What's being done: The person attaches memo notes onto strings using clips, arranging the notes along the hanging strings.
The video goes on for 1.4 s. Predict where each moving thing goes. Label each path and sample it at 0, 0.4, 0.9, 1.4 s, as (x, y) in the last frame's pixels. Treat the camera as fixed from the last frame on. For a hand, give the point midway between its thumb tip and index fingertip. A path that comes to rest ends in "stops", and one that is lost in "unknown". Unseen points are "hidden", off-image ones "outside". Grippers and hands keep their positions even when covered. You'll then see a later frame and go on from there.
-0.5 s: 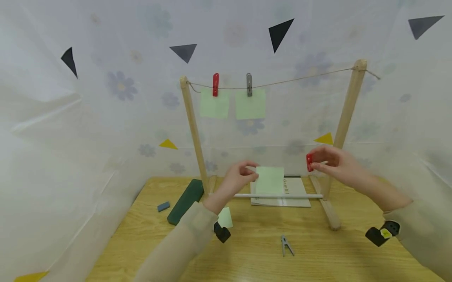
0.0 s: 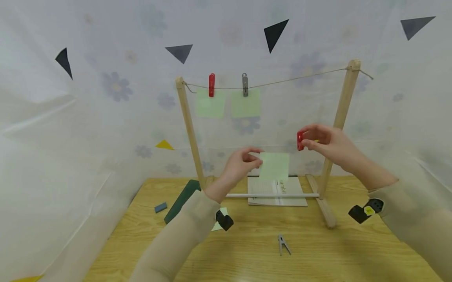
light green memo note: (274, 166) (276, 156) (277, 142) (277, 128)
red clip: (300, 141) (303, 126) (303, 114) (299, 96)
left hand: (266, 157) (267, 147) (268, 133) (267, 121)
right hand: (303, 138) (306, 124) (306, 111) (304, 92)

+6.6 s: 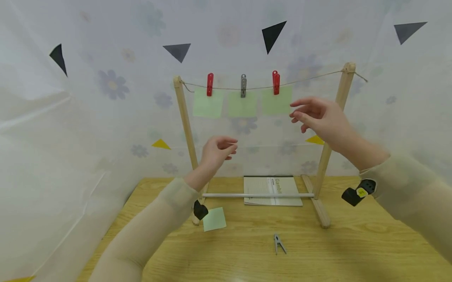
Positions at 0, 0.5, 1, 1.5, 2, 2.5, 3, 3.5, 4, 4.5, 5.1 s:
light green memo note: (214, 219) (214, 219) (214, 219) (214, 219) (214, 219) (215, 218) (215, 218) (216, 218) (216, 219) (216, 222) (225, 219)
gray clip: (278, 243) (278, 243) (278, 243) (278, 243) (278, 243) (278, 243) (278, 243) (279, 245) (280, 246) (284, 246) (289, 232)
left hand: (239, 143) (225, 165) (223, 192) (218, 207) (217, 214) (218, 216) (219, 217) (219, 218) (219, 217) (218, 212) (224, 209)
right hand: (294, 111) (290, 149) (291, 184) (287, 214) (285, 232) (282, 241) (285, 244) (284, 249) (280, 252) (281, 249) (288, 234)

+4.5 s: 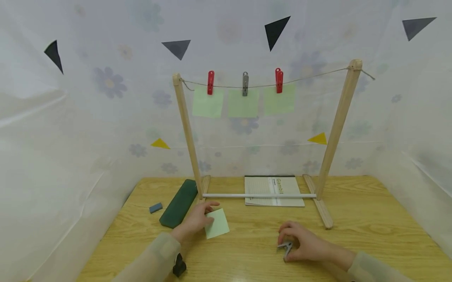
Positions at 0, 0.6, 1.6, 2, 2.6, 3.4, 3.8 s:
light green memo note: (217, 223) (226, 220) (260, 207) (273, 194) (287, 167) (306, 129) (311, 116)
gray clip: (287, 248) (292, 235) (309, 194) (313, 171) (325, 117) (334, 83) (333, 65)
left hand: (219, 213) (225, 210) (255, 200) (267, 188) (279, 166) (294, 127) (299, 117)
right hand: (284, 252) (291, 235) (310, 192) (317, 168) (330, 114) (340, 83) (338, 65)

